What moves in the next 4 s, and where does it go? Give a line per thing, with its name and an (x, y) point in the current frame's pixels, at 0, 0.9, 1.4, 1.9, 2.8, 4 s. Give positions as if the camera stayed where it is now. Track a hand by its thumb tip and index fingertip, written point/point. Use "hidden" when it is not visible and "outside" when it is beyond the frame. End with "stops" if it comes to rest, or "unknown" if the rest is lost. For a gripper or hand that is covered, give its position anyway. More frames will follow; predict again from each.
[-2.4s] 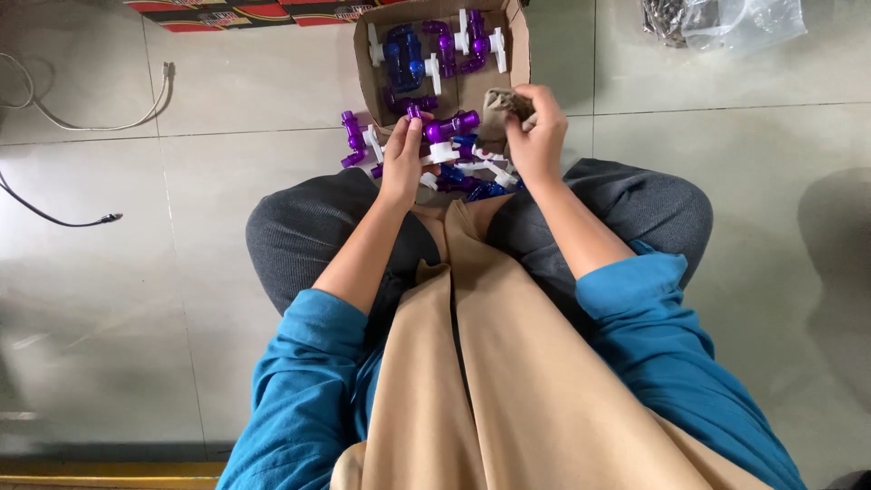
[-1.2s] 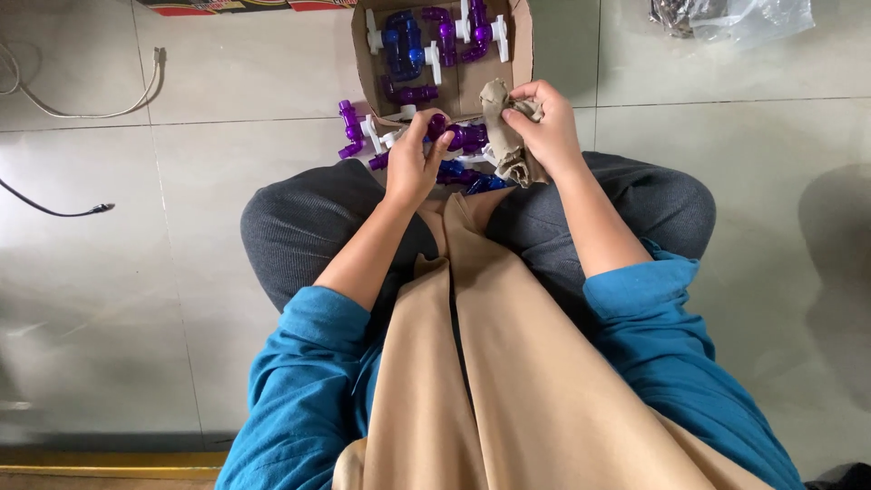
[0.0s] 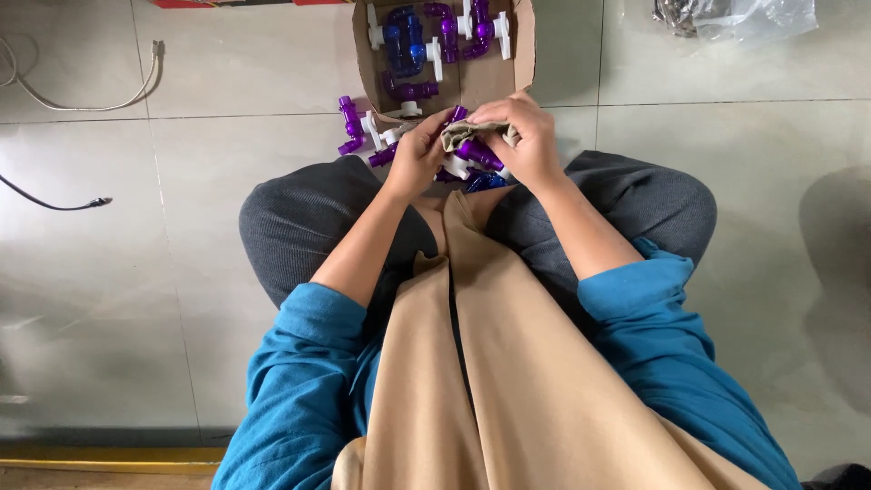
purple plastic tap with white handle: (468, 147) (456, 135) (462, 167) (445, 181) (447, 161) (461, 137)
beige wiping cloth: (476, 133) (490, 123) (480, 128) (458, 174) (480, 147) (512, 123)
left hand: (450, 132)/(455, 108) (461, 138)/(463, 117) (452, 129)/(440, 119) (424, 120)/(421, 110) (430, 112)/(425, 98) (464, 147)/(438, 136)
right hand: (474, 125)/(474, 122) (495, 112)/(500, 94) (483, 121)/(486, 117) (471, 151)/(461, 165) (459, 144)/(467, 125) (503, 108)/(510, 94)

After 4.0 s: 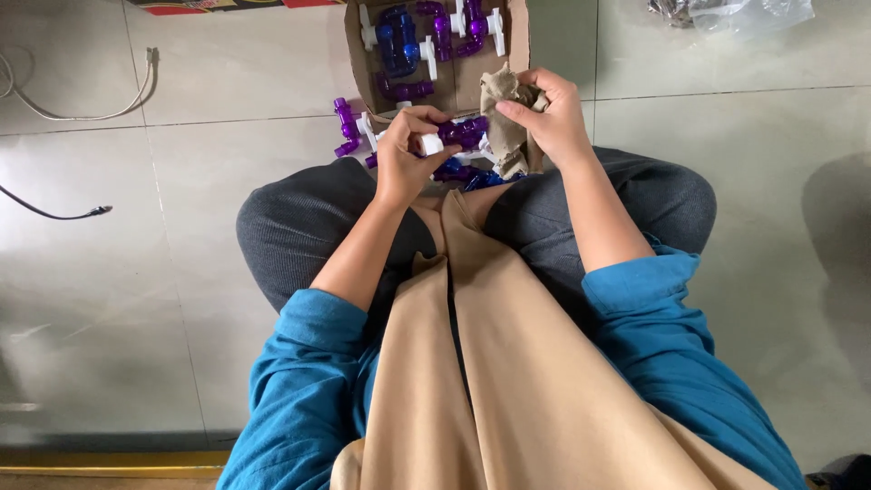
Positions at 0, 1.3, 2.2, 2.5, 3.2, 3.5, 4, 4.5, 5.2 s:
purple plastic tap with white handle: (455, 135) (453, 133) (456, 134) (442, 122) (437, 123) (417, 115) (447, 132) (424, 115) (422, 114)
beige wiping cloth: (506, 120) (523, 101) (507, 107) (472, 142) (482, 137) (488, 151) (514, 108) (467, 166) (488, 148)
left hand: (458, 145)/(431, 135) (456, 144)/(456, 104) (456, 146)/(466, 123) (440, 137)/(455, 113) (445, 139)/(426, 82) (418, 133)/(381, 77) (449, 146)/(428, 82) (428, 131)/(400, 75) (429, 134)/(391, 75)
right hand: (497, 104)/(503, 90) (530, 78)/(547, 55) (512, 76)/(523, 77) (479, 125)/(468, 125) (494, 123)/(480, 129) (478, 132)/(480, 117) (516, 75)/(530, 80) (454, 139)/(452, 124) (483, 125)/(487, 115)

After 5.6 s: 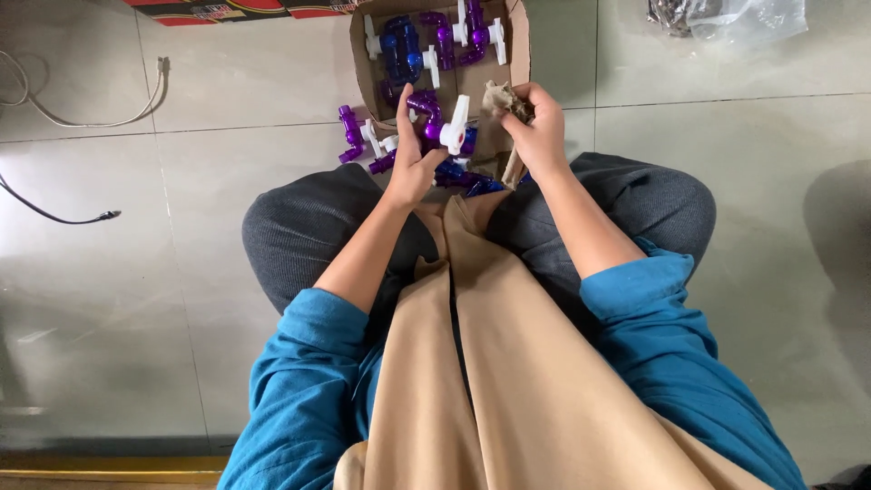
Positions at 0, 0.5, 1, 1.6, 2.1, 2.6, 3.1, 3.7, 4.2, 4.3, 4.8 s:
purple plastic tap with white handle: (437, 127) (433, 114) (452, 135) (484, 53) (454, 68) (441, 81) (433, 86) (461, 84) (447, 83) stops
beige wiping cloth: (508, 116) (499, 127) (494, 184) (502, 107) (482, 111) (475, 125) (477, 137) (479, 130) stops
left hand: (444, 148)/(408, 86) (435, 129)/(400, 89) (450, 161)/(450, 139) (454, 179)/(458, 156) (444, 156)/(447, 145) (403, 89)/(412, 86) (423, 109)/(424, 103) (420, 118)/(408, 103) (430, 126)/(428, 109) stops
right hand: (494, 107)/(501, 102) (495, 122)/(495, 113) (467, 139)/(465, 137) (494, 63)/(502, 54) (466, 83)/(465, 65) (461, 91)/(452, 89) (452, 90)/(461, 60) (463, 96)/(470, 81) (452, 91)/(458, 85) stops

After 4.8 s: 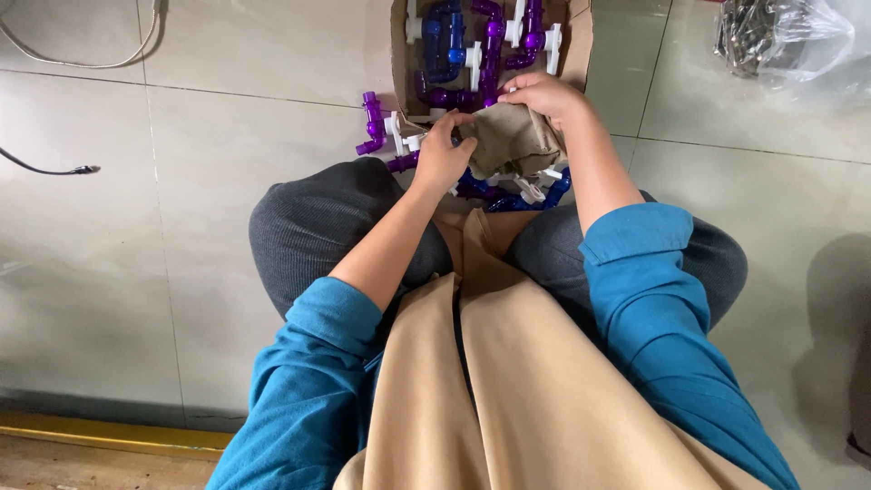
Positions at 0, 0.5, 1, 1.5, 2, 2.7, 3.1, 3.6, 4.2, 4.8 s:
purple plastic tap with white handle: (490, 87) (513, 86) (495, 113) (497, 122) (494, 117) (490, 111) (487, 112) (505, 104) (496, 110) (507, 107)
beige wiping cloth: (512, 140) (521, 132) (527, 150) (525, 160) (519, 130) (525, 152) (523, 148) (536, 146) (525, 153) (535, 145)
left hand: (470, 139)/(475, 120) (458, 123)/(452, 99) (463, 134)/(463, 114) (482, 149)/(484, 123) (462, 133)/(459, 108) (461, 126)/(456, 102) (451, 122)/(446, 96) (447, 114)/(453, 80) (438, 111)/(460, 85) (437, 111)/(461, 83)
right hand: (498, 99)/(502, 90) (525, 100)/(525, 79) (503, 130)/(507, 112) (508, 127)/(505, 117) (521, 90)/(514, 89) (523, 125)/(512, 114) (519, 115)/(517, 106) (541, 117)/(530, 110) (526, 126)/(512, 125) (535, 107)/(527, 107)

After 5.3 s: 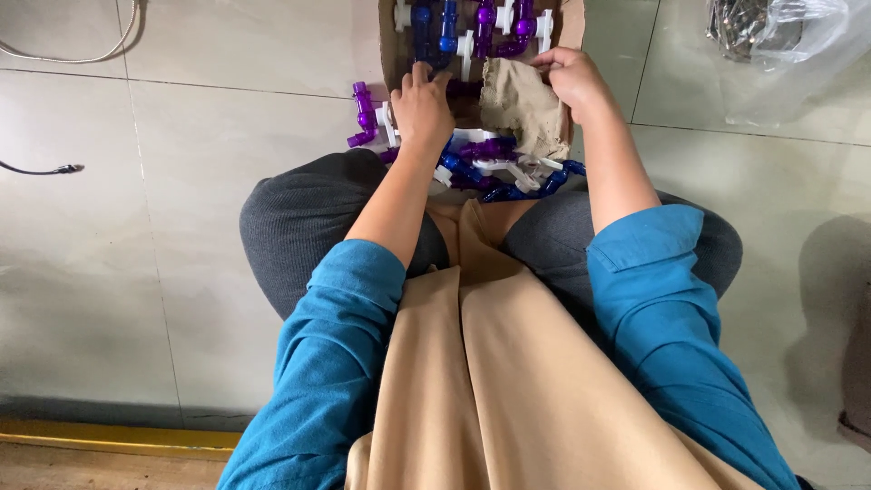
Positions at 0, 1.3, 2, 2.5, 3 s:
purple plastic tap with white handle: hidden (500, 84) (499, 82) (430, 30) (416, 25)
beige wiping cloth: (524, 106) (343, 114) (389, 114) (385, 96) (386, 90)
left hand: (433, 109)/(448, 73) (326, 85)/(344, 53) (406, 91)/(383, 52) (394, 64)/(359, 37) (391, 58)/(355, 31)
right hand: (553, 76)/(530, 71) (502, 105)/(514, 67) (513, 81)/(517, 68) (433, 4)/(438, 0) (427, 4)/outside

